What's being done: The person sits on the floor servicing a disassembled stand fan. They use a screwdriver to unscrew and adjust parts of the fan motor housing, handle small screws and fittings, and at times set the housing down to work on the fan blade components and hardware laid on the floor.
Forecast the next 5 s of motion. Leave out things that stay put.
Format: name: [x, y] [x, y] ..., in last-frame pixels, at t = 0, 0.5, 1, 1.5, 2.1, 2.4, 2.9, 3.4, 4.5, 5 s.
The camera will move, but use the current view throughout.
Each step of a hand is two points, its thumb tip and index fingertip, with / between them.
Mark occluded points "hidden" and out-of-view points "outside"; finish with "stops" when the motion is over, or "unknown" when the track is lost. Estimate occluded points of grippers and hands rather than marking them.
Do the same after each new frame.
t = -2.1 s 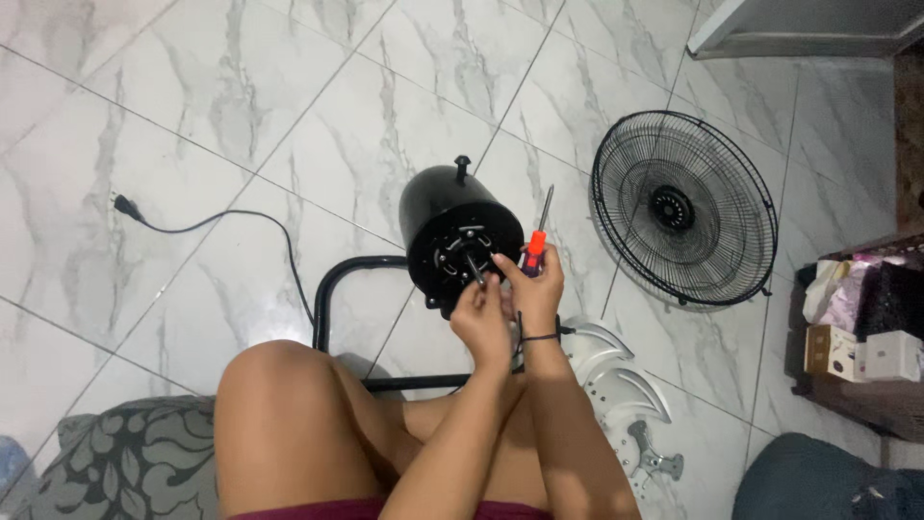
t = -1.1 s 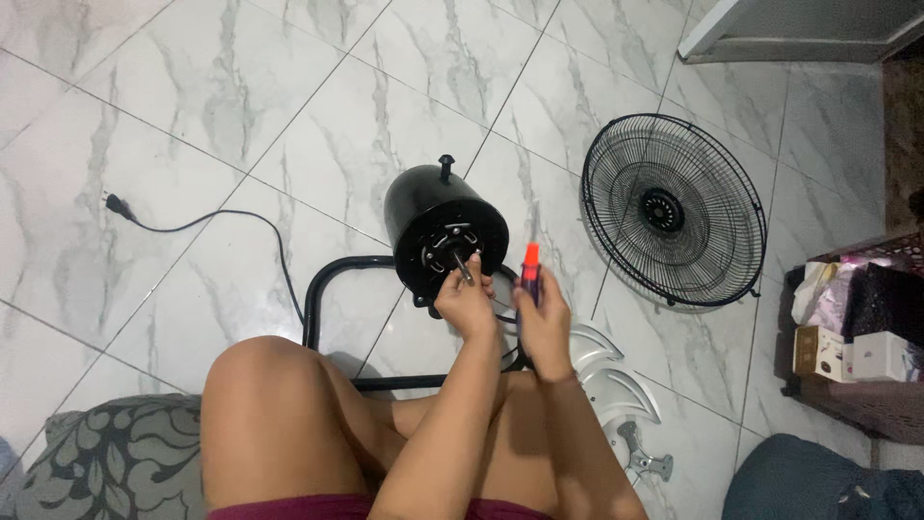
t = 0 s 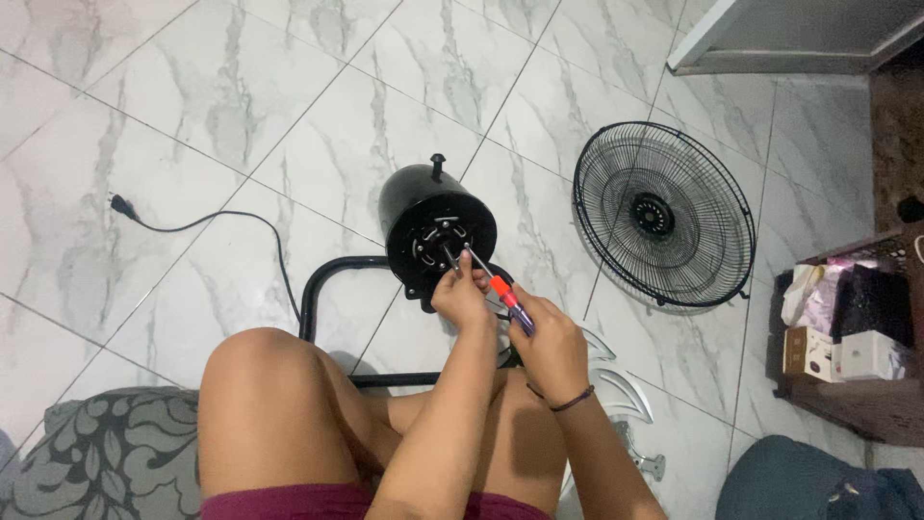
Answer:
orange and purple screwdriver: [501, 287] [499, 286] [497, 282] [500, 285] [494, 277] [492, 276] [497, 299] [512, 302] [518, 300] [525, 307]
black fan motor housing on stand: [436, 227] [436, 227] [436, 227] [436, 227] [436, 227] [436, 227] [443, 251] [445, 255] [453, 249] [461, 255]
left hand: [463, 246]/[474, 262] [466, 248]/[479, 266] [469, 247]/[479, 259] [471, 250]/[477, 255] [483, 248]/[497, 252] [465, 259]/[464, 284] [474, 211]/[474, 217] [475, 211]/[478, 218] [488, 204]/[490, 212] [499, 224]/[498, 229]
right hand: [516, 321]/[515, 285] [507, 321]/[515, 286] [501, 308]/[521, 302] [506, 317]/[518, 297] [496, 309]/[516, 280] [514, 324]/[502, 291] [509, 333]/[516, 311] [534, 321]/[534, 319] [520, 343]/[540, 322] [541, 341]/[545, 318]

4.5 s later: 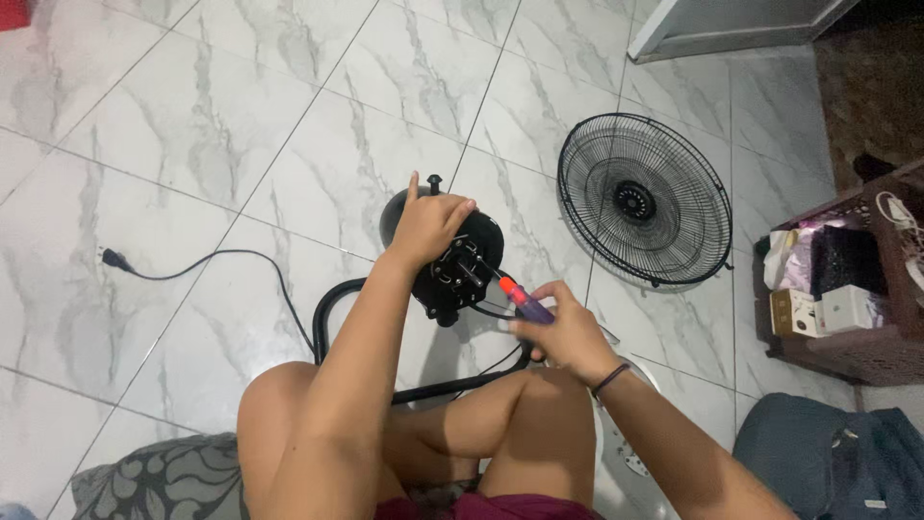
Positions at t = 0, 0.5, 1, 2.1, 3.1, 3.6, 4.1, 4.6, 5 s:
orange and purple screwdriver: [511, 289] [519, 294] [526, 293] [527, 304] [512, 279] [504, 268] [500, 274] [493, 267] [503, 262]
black fan motor housing on stand: [443, 247] [452, 250] [453, 247] [459, 248] [449, 227] stops
left hand: [471, 200]/[473, 207] [484, 218]/[483, 223] [482, 209]/[481, 216] [486, 216]/[486, 221] [393, 249]/[386, 242] [504, 272]/[521, 278] [499, 273]/[521, 278] [493, 258]/[496, 273] [503, 263]/[509, 266]
right hand: [518, 329]/[535, 306] [538, 324]/[539, 302] [535, 311]/[550, 308] [551, 313]/[539, 321] [532, 320]/[526, 289] [526, 315]/[511, 277] [521, 304]/[527, 286] [514, 313]/[527, 293] [534, 286]/[539, 290]

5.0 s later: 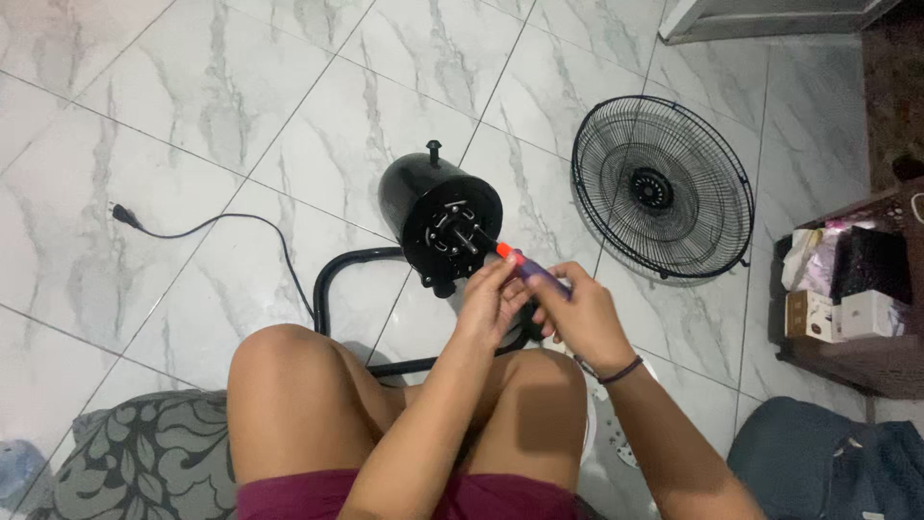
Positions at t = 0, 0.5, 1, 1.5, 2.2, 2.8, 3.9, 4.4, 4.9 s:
orange and purple screwdriver: [508, 254] [497, 234] [490, 262] [498, 261] [510, 301] [513, 293] [497, 263] stops
black fan motor housing on stand: [439, 215] [439, 215] [439, 215] [439, 215] [429, 239] [436, 230] [367, 222] stops
left hand: [509, 255]/[515, 259] [491, 233]/[503, 238] [483, 260]/[495, 262] [508, 279]/[528, 305] [493, 213]/[485, 231] [496, 201]/[484, 220] [508, 274]/[521, 278] [499, 270]/[512, 267] [470, 252]/[480, 246]
right hand: [537, 281]/[542, 286] [497, 273]/[521, 250] [503, 298]/[513, 274] [528, 278]/[534, 282] [524, 343]/[542, 322] [527, 335]/[539, 323] [513, 309]/[496, 277] [518, 309]/[513, 278] [530, 308]/[535, 280]

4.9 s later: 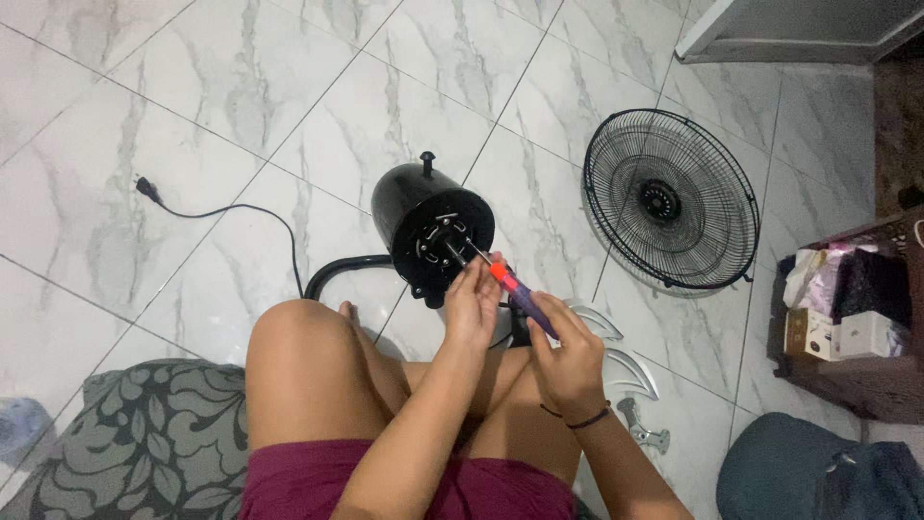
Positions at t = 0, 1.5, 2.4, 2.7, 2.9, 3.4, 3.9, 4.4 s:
orange and purple screwdriver: [501, 273] [581, 404] [598, 430] [562, 441] [569, 444] [578, 440] [589, 436] [579, 431]
left hand: [474, 260]/[484, 254] [547, 422]/[543, 414] [527, 391]/[541, 368] [526, 407]/[534, 394] [517, 399]/[524, 387] [520, 405]/[528, 393] [526, 407]/[533, 395] [529, 408]/[538, 396]
right hand: [531, 320]/[538, 293] [558, 415]/[543, 414] [562, 431]/[562, 434] [534, 437]/[536, 446] [543, 440]/[548, 448] [554, 440]/[566, 452] [562, 436]/[575, 448] [555, 435]/[567, 443]

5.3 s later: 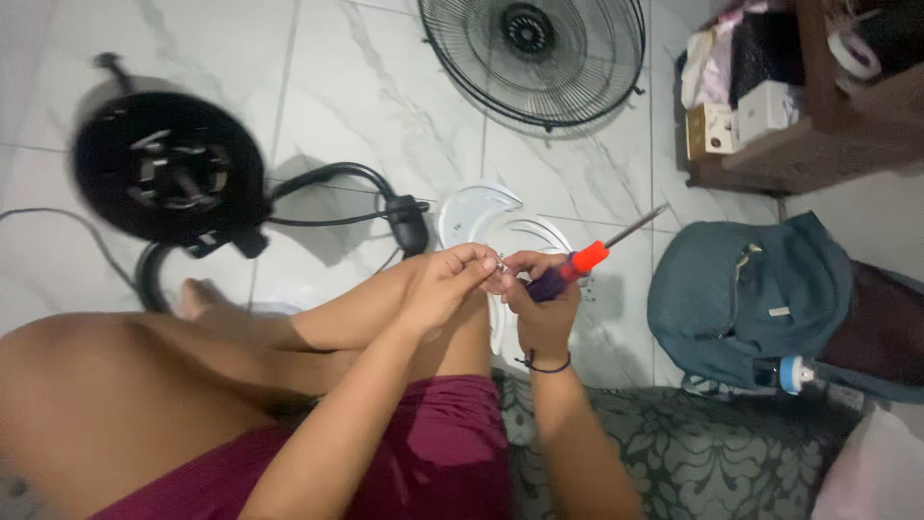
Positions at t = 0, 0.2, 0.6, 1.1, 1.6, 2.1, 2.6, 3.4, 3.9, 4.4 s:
orange and purple screwdriver: [586, 260] [579, 234] [492, 189] [427, 108] [428, 117] [453, 111] [438, 105] [417, 101] [379, 143] [386, 142]
black fan motor housing on stand: [166, 166] [166, 166] [166, 166] [166, 166] [171, 114] [236, 140] [224, 143] [198, 153] [201, 159] [206, 156]
small silver screw: [501, 266] [492, 249] [432, 221] [375, 154] [380, 157] [388, 147] [367, 142] [339, 137] [321, 176] hidden
left hand: [488, 262]/[499, 267] [476, 241]/[489, 249] [427, 218]/[437, 228] [315, 232]/[308, 224] [315, 136]/[294, 87] [341, 140]/[321, 114] [329, 140]/[310, 116] [301, 133]/[287, 125] [288, 130]/[274, 122] [298, 127]/[283, 119]
right hand: [506, 279]/[536, 274] [498, 261]/[526, 253] [441, 231]/[462, 221] [382, 159]/[401, 146] [387, 160]/[406, 152] [391, 153]/[417, 142] [372, 151]/[398, 139] [347, 148]/[374, 137] [330, 183]/[351, 174] [328, 179]/[358, 164]

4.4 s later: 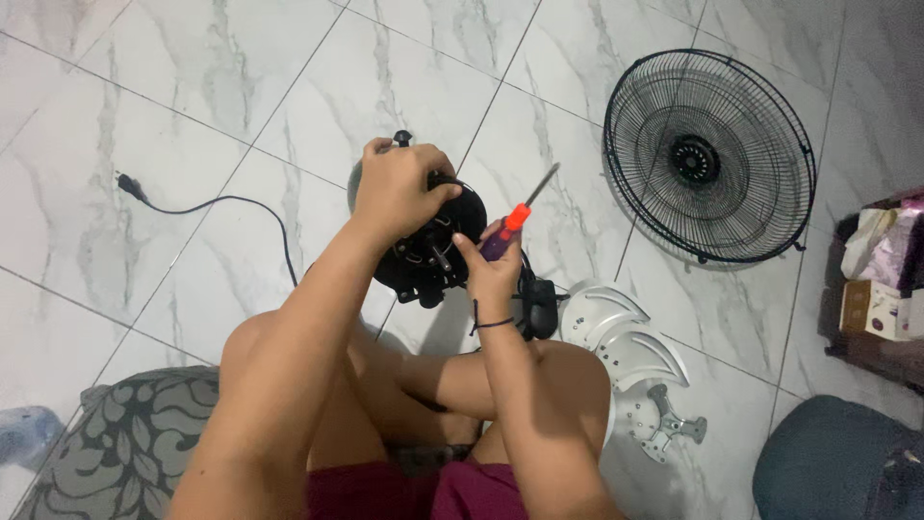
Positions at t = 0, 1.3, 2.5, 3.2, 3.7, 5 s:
orange and purple screwdriver: [517, 218] [496, 220] [498, 200] [527, 187] [533, 225] [517, 231]
black fan motor housing on stand: [417, 220] [441, 210] [441, 206] [443, 192] [437, 193] [449, 191]
left hand: [456, 191]/[446, 181] [479, 185]/[475, 175] [427, 185]/[430, 156] [468, 241]/[412, 221] [473, 238]/[410, 200] [488, 157]/[494, 134]
right hand: [455, 234]/[485, 229] [481, 230]/[494, 225] [486, 221]/[503, 228] [491, 205]/[491, 219] [544, 269]/[554, 247] [540, 275]/[531, 242]

